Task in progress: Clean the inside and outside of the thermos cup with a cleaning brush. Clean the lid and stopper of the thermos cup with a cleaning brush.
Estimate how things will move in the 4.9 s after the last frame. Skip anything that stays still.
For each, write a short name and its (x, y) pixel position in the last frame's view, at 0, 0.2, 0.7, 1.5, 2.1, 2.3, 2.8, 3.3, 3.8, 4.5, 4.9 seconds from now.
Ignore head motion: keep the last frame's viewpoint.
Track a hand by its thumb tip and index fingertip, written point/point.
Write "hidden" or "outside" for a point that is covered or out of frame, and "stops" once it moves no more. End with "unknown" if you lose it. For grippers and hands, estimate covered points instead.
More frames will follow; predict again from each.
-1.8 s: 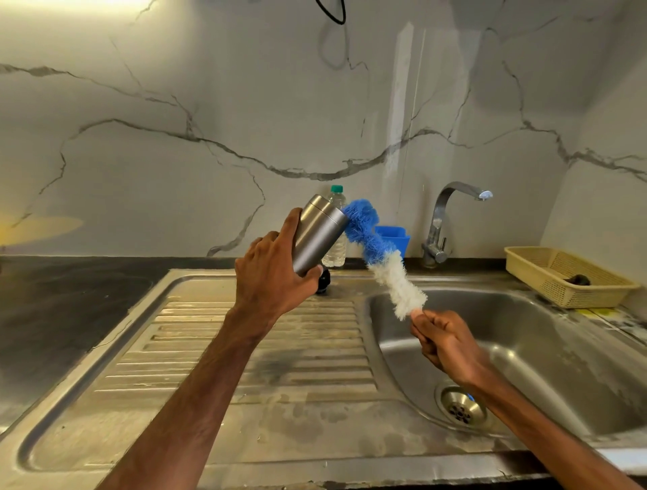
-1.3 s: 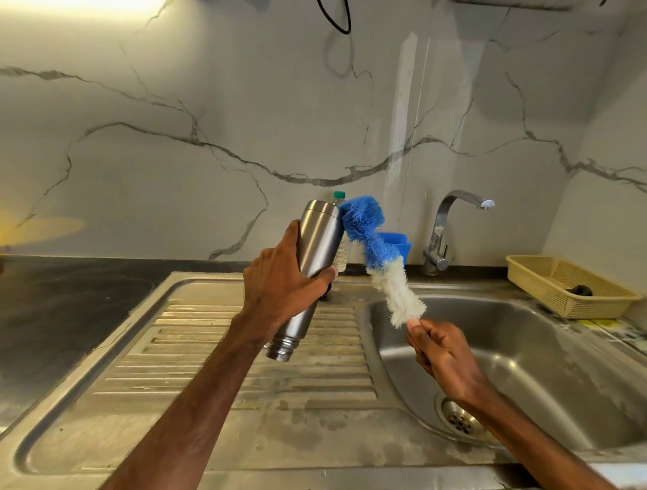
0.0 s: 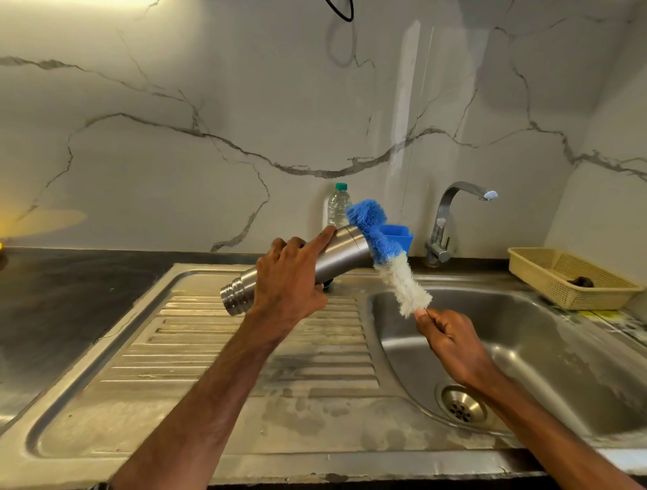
stainless steel thermos: (299, 270) (279, 267) (286, 276) (284, 265) (298, 268) (325, 257) (369, 209) (366, 239) (363, 237) (358, 230) (358, 230)
blue and white bottle brush: (394, 269) (388, 276) (386, 272) (406, 229) (408, 241) (401, 242) (419, 233) (423, 233) (418, 235) (422, 234) (431, 234)
black thermos stopper: (327, 283) (327, 283) (327, 283) (327, 283) (327, 283) (327, 283) (327, 283) (327, 283) (327, 283) (330, 277) (343, 277)
left hand: (321, 285)/(323, 220) (301, 284)/(299, 221) (308, 290)/(318, 230) (312, 287)/(305, 230) (310, 303)/(317, 245) (323, 291)/(325, 232) (381, 227)/(347, 185) (381, 237)/(347, 213) (378, 241)/(345, 216) (327, 285)/(325, 267) (350, 292)/(338, 267)
right hand: (416, 310)/(428, 342) (414, 316)/(432, 346) (413, 314)/(427, 343) (413, 269)/(405, 291) (414, 284)/(406, 296) (409, 283)/(405, 296) (424, 275)/(417, 287) (425, 276)/(418, 285) (423, 278)/(418, 286) (426, 273)/(418, 284) (434, 273)/(424, 283)

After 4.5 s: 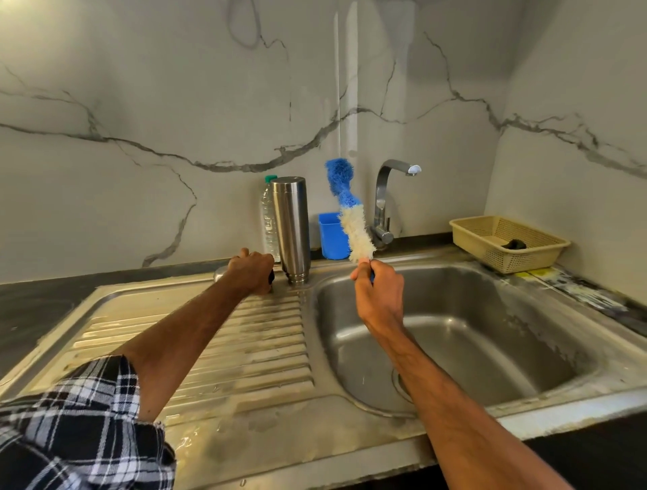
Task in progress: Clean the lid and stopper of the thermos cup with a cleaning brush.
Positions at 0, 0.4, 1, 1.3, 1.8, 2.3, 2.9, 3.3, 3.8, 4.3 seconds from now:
blue and white bottle brush: (353, 218) (362, 217) (334, 204) (303, 217) (280, 233) (284, 232) (263, 242) (270, 234) (270, 244) (324, 261)
black thermos stopper: (269, 276) (276, 274) (304, 257) (281, 258) (262, 272) (274, 279) (240, 269) (260, 281) (246, 271) (315, 314)
left hand: (268, 284)/(265, 265) (288, 289)/(274, 264) (312, 267)/(306, 245) (295, 267)/(293, 245) (278, 276)/(269, 247) (291, 291)/(279, 250) (259, 269)/(250, 252) (281, 284)/(268, 255) (266, 271)/(260, 254) (331, 321)/(323, 286)
right hand: (362, 258)/(356, 271) (368, 257)/(362, 268) (349, 254)/(332, 267) (331, 273)/(318, 297) (309, 287)/(306, 314) (310, 286)/(304, 310) (296, 298)/(292, 324) (301, 286)/(296, 308) (303, 311)/(300, 334) (359, 324)/(355, 352)

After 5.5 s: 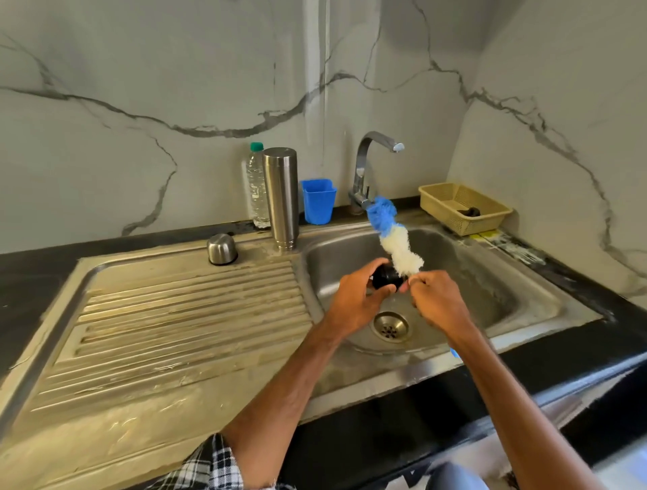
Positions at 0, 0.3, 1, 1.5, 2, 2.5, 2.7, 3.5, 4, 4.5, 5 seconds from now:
blue and white bottle brush: (396, 242) (388, 240) (386, 241) (391, 235) (395, 266) (401, 267) (403, 268) (403, 268) (409, 261) (413, 260) (412, 246)
black thermos stopper: (386, 277) (375, 269) (371, 265) (371, 263) (372, 256) (385, 269) (385, 267) (381, 257) (392, 271) (398, 270) (390, 264)
left hand: (396, 282)/(390, 263) (387, 274)/(382, 259) (383, 271)/(380, 259) (379, 266)/(365, 262) (382, 275)/(361, 255) (393, 279)/(374, 260) (393, 278)/(375, 259) (386, 273)/(370, 236) (395, 283)/(383, 249) (402, 282)/(396, 253) (380, 261)/(388, 261)
right hand: (414, 282)/(397, 290) (407, 288)/(396, 300) (413, 297)/(406, 316) (404, 292)/(387, 303) (399, 296)/(391, 300) (410, 297)/(394, 308) (412, 296)/(397, 310) (412, 306)/(384, 312) (422, 294)/(400, 312) (424, 297)/(402, 317) (418, 296)/(398, 311)

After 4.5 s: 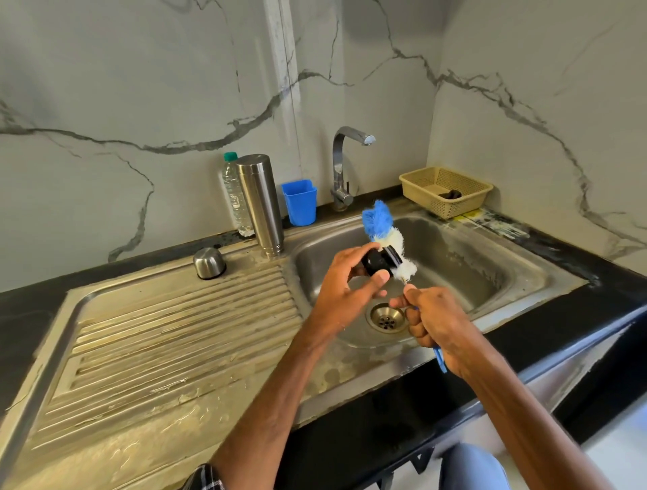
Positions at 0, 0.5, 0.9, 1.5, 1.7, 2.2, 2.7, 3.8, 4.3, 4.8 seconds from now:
blue and white bottle brush: (394, 249) (391, 235) (382, 227) (359, 213) (371, 219) (372, 239) (375, 237) (375, 236) (371, 244) (367, 220)
black thermos stopper: (381, 261) (373, 256) (364, 255) (373, 271) (375, 272) (355, 261) (359, 261) (360, 263) (340, 237) (349, 245)
left hand: (386, 272)/(378, 245) (362, 255)/(372, 253) (350, 248)/(367, 254) (360, 255)/(375, 264) (364, 260)/(373, 267) (370, 271)/(357, 240) (372, 270)/(357, 238) (371, 269)/(357, 244) (342, 244)/(335, 230) (342, 250)/(341, 231)
right hand: (410, 284)/(390, 307) (403, 284)/(385, 302) (402, 289)/(388, 309) (397, 274)/(392, 295) (405, 277)/(398, 298) (404, 283)/(410, 308) (407, 285)/(411, 311) (402, 287)/(387, 281) (395, 291)/(379, 286) (400, 271)/(380, 273)

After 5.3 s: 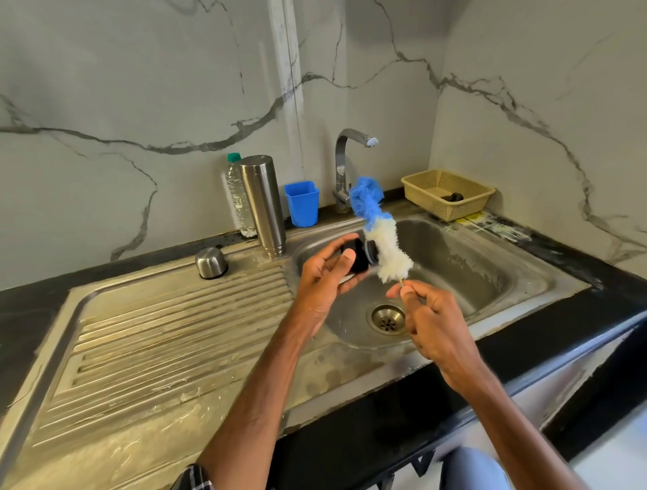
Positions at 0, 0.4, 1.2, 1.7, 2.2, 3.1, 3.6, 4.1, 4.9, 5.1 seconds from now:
blue and white bottle brush: (383, 235) (382, 220) (375, 233) (382, 235) (382, 227) (379, 237) (387, 238) (401, 243) (402, 290) (398, 292)
black thermos stopper: (361, 255) (371, 267) (356, 260) (363, 253) (361, 259) (341, 254) (340, 257) (343, 252) (344, 259) (346, 263)
left hand: (351, 256)/(354, 240) (364, 266)/(366, 249) (349, 258)/(350, 245) (354, 254)/(355, 243) (355, 259)/(356, 249) (333, 247)/(344, 252) (343, 254)/(346, 251) (346, 257)/(347, 252) (349, 261)/(352, 258) (351, 264)/(356, 261)
right hand: (407, 288)/(387, 293) (408, 273)/(387, 280) (400, 288)/(381, 296) (399, 295)/(382, 301) (402, 284)/(383, 290) (406, 284)/(386, 304) (410, 283)/(389, 290) (427, 293)/(418, 298) (423, 318)/(449, 355) (425, 314)/(428, 357)

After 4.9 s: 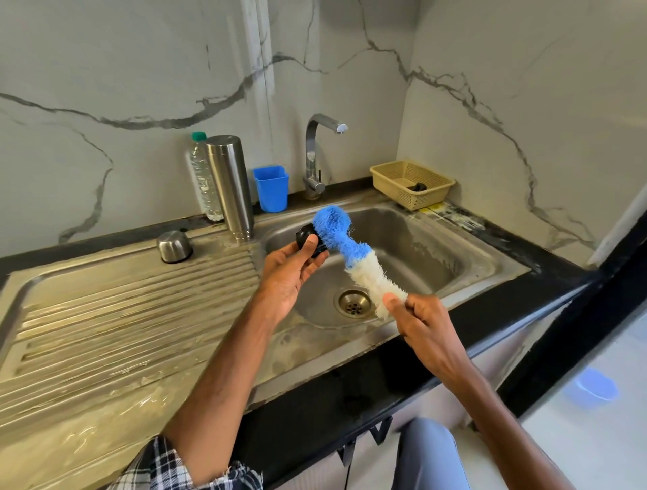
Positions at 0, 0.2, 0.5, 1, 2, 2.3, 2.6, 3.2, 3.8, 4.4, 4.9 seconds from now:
right hand: (385, 296)/(407, 329) (387, 292)/(388, 331) (386, 286)/(388, 323) (382, 292)/(388, 329) (387, 294)/(398, 328) (385, 290)/(394, 326) (385, 292)/(396, 328) (388, 292)/(397, 328) (389, 298)/(394, 334) (392, 296)/(400, 332) (389, 294)/(405, 331)

